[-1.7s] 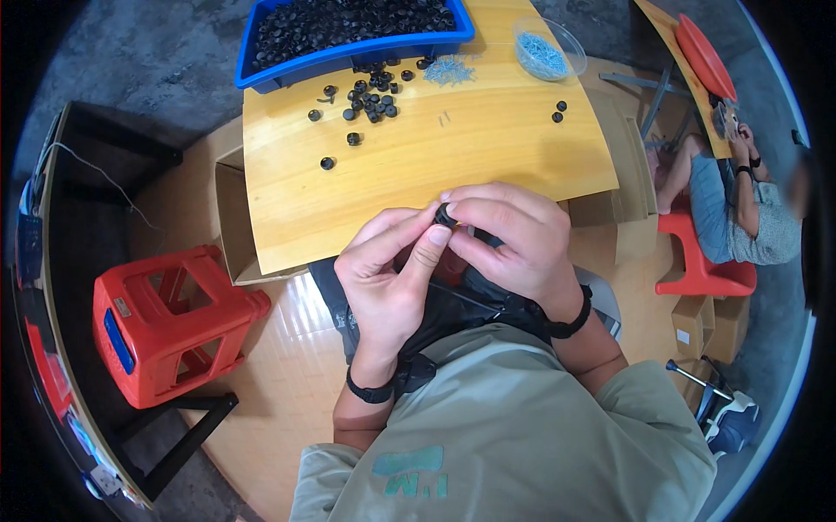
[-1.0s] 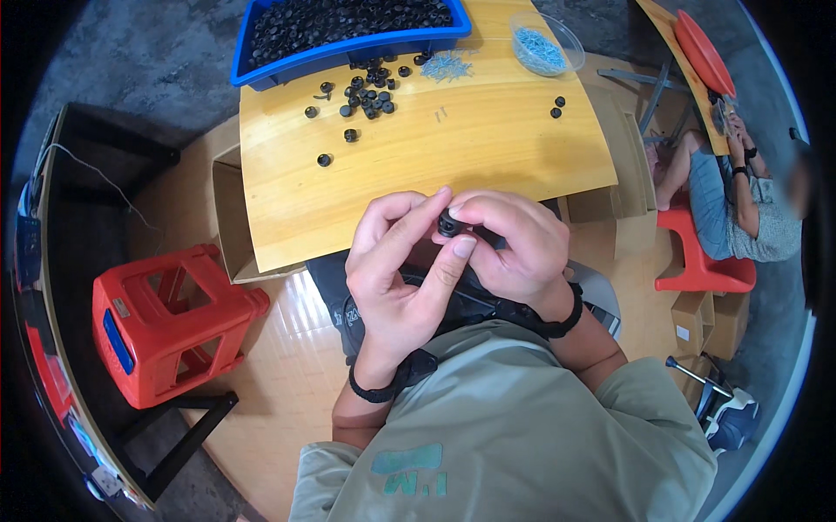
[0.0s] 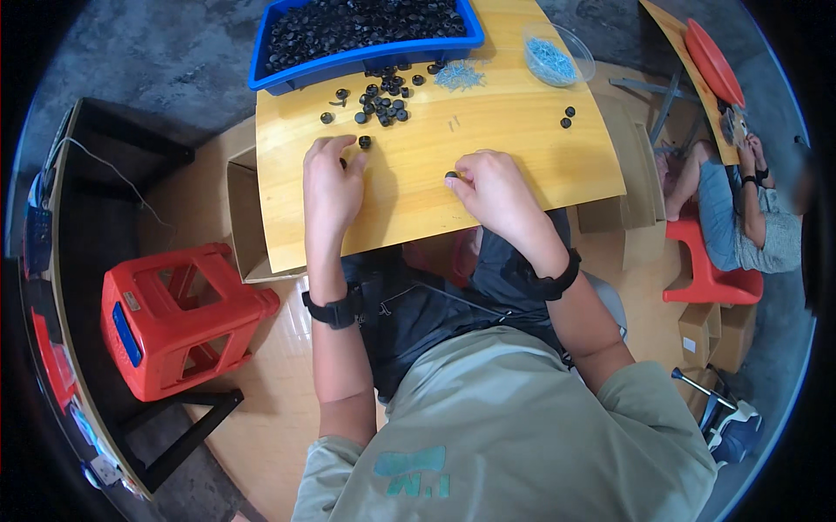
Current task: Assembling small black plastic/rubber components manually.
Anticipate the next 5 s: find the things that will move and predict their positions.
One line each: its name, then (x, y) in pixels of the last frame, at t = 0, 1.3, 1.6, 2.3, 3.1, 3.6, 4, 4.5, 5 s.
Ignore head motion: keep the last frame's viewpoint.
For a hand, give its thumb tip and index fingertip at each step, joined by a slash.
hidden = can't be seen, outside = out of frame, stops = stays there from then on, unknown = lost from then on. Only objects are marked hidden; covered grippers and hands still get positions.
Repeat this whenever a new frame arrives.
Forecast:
black hollow plastic cap: (364, 142) (419, 180) (429, 193) (491, 145) (430, 185) (398, 207) (395, 208) hidden hidden
small black round insert: hidden hidden hidden (403, 179) (432, 171) (394, 172) (394, 173) (401, 175) (406, 175)
left hand: (359, 156)/(346, 137) (414, 192)/(413, 167) (427, 203)/(423, 174) (395, 182)/(400, 166) (424, 179)/(431, 165) (391, 178)/(402, 166) (390, 179)/(401, 170) (398, 180)/(410, 171) (402, 180)/(413, 171)
right hand: (453, 184)/(468, 180) (435, 184)/(426, 167) (445, 199)/(436, 182) (499, 145)/(483, 132) (447, 179)/(434, 168) (471, 136)/(471, 128) (458, 119)/(458, 112) (478, 129)/(474, 127) (477, 127)/(481, 127)

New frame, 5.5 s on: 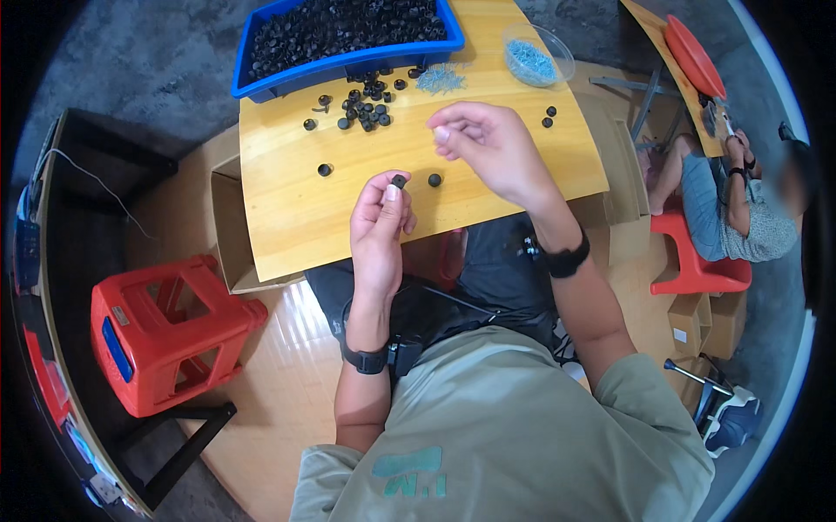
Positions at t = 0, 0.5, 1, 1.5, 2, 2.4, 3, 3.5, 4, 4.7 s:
black hollow plastic cap: hidden hidden (388, 208) (392, 213) (450, 170) (441, 180) (435, 195) (436, 199) (436, 203) (439, 210)
small black round insert: (398, 181) (409, 186) (382, 177) (381, 178) (406, 193) (426, 199) (426, 202) (426, 204) (425, 208) (428, 212)
thin light blue pin: hidden hidden (382, 176) (381, 177) (409, 190) (430, 195) hidden hidden hidden hidden
left hand: (395, 186)/(406, 176) (408, 191)/(421, 177) (375, 184)/(393, 171) (376, 188)/(395, 171) (393, 207)/(406, 184) (424, 211)/(426, 185) unknown
right hand: (439, 135)/(435, 131) (424, 182)/(415, 169) (436, 192)/(431, 176) (401, 221)/(400, 207) (471, 167)/(439, 155) (459, 184)/(441, 158) (447, 209)/(449, 183) (445, 214)/(447, 188) (446, 217)/(449, 192) (452, 221)/(449, 206)

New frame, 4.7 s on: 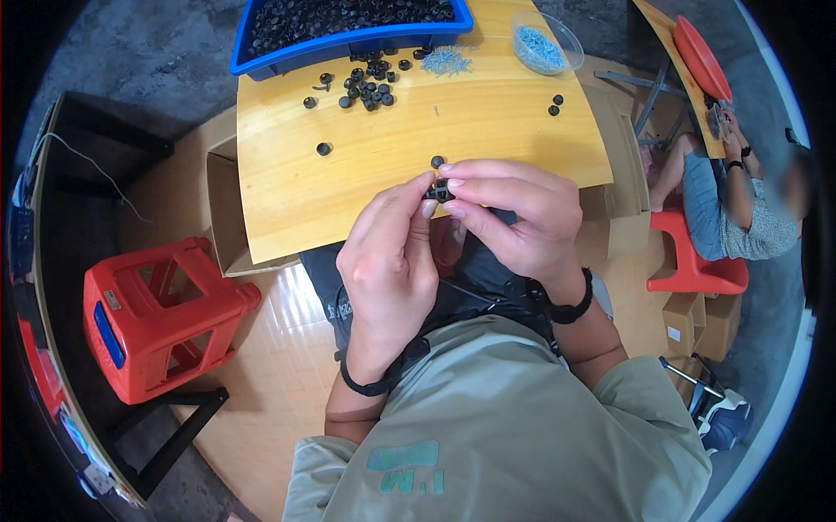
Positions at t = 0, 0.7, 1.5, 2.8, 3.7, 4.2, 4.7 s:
black hollow plastic cap: (444, 191) (447, 198) (465, 200) (474, 200) (386, 175) (392, 172) (394, 173)
small black round insert: (432, 193) (442, 200) (461, 205) (474, 205) (386, 175) (392, 172) (394, 173)
left hand: (426, 202)/(427, 176) (436, 212)/(431, 190) (457, 218)/(455, 193) (469, 206)/(447, 168) (391, 178)/(380, 166) (399, 173)/(383, 163) (366, 110)/(358, 93)
right hand: (457, 203)/(455, 186) (450, 220)/(455, 193) (462, 213)/(474, 193) (463, 219)/(470, 186) (461, 155)/(459, 148) (442, 171)/(445, 151) (436, 111)/(439, 111)

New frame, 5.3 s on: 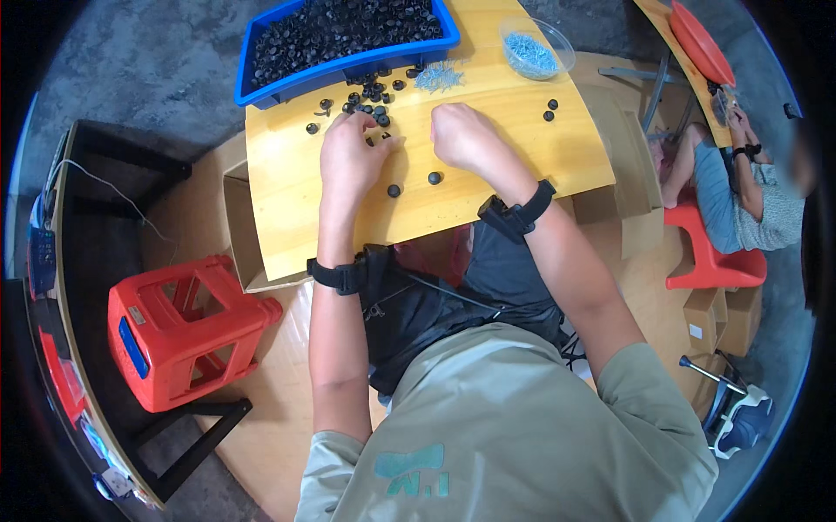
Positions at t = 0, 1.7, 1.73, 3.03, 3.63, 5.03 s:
small black round insert: (370, 141) (368, 183) (367, 184) (400, 194) (394, 184) (340, 190)
thin light blue pin: hidden hidden hidden hidden (397, 177) (345, 184)
left hand: (385, 140)/(370, 127) (375, 188)/(365, 177) (376, 190)/(365, 178) (406, 202)/(394, 186) (395, 191)/(386, 175) (332, 202)/(342, 179)
right hand: (449, 137)/(444, 136) (395, 149)/(394, 148) (392, 149)/(391, 148) (414, 187)/(405, 179) (414, 175)/(405, 168) (379, 185)/(367, 170)

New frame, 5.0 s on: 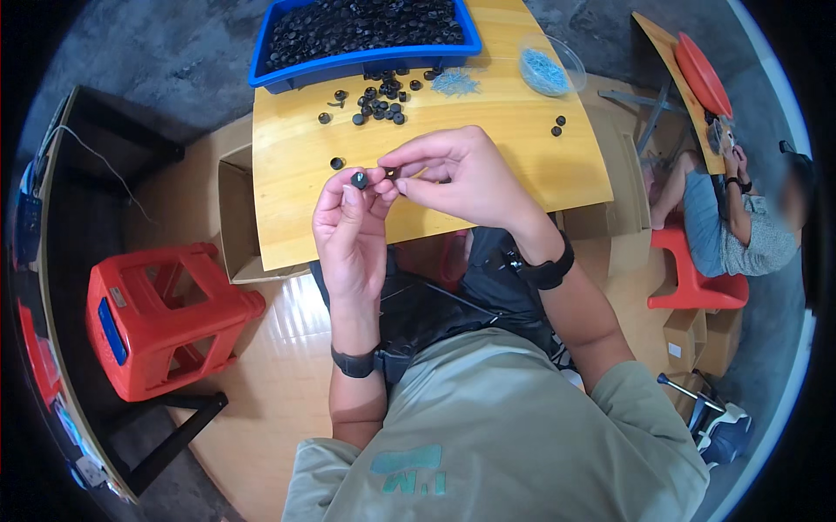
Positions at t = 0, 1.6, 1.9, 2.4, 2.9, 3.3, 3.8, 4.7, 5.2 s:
small black round insert: (359, 180) (407, 197) (409, 198) (410, 201) (413, 206) (413, 209) (427, 214) (448, 211) (415, 208)
black hollow plastic cap: (392, 172) (419, 192) (422, 195) (421, 197) (420, 203) (417, 206) (431, 211) (448, 208) (415, 206)
left hand: (350, 191)/(361, 170) (407, 213)/(388, 186) (409, 214)/(393, 188) (410, 214)/(394, 187) (414, 215)/(401, 190) (407, 215)/(394, 188) (421, 224)/(410, 198) (435, 228)/(428, 203) (424, 211)/(406, 185)
right hand: (400, 179)/(387, 164) (433, 210)/(427, 173) (434, 211)/(428, 175) (432, 214)/(427, 181) (435, 219)/(426, 192) (430, 221)/(423, 198) (437, 223)/(434, 202) (443, 224)/(447, 194) (424, 224)/(420, 196)

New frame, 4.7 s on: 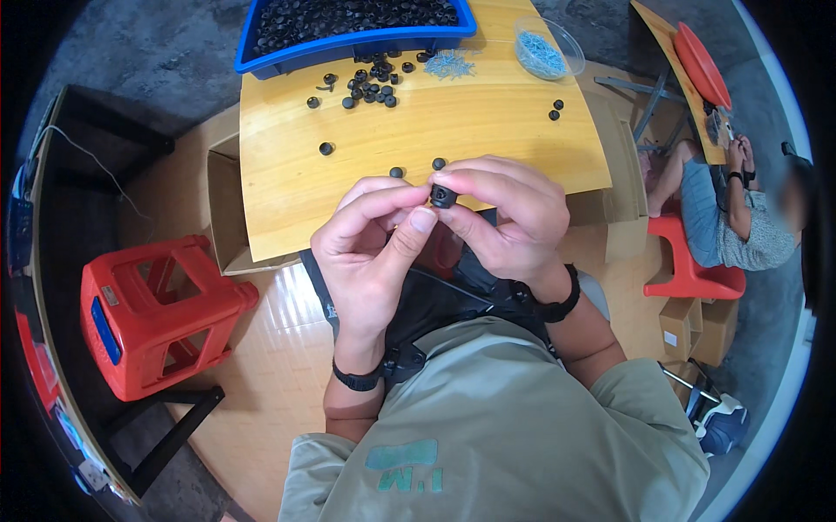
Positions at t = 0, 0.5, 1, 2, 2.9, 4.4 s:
black round plastic assembly: (439, 163) (439, 165) (440, 166) (316, 200) hidden hidden
small black round insert: (443, 197) (408, 194) (366, 190) (311, 187) hidden hidden
black hollow plastic cap: (443, 194) (408, 192) (366, 190) (311, 187) hidden hidden
small black round insert: hidden hidden hidden (391, 101) (387, 100) (378, 156)
left hand: (430, 215)/(421, 188) (417, 197)/(399, 170) (399, 178)/(395, 165) (294, 184)/(314, 170) (345, 147)/(352, 142) (368, 157)/(383, 146)
right hand: (438, 211)/(442, 179) (418, 211)/(413, 182) (439, 177)/(440, 159) (363, 206)/(356, 183) (390, 109)/(393, 97) (462, 73)/(455, 67)

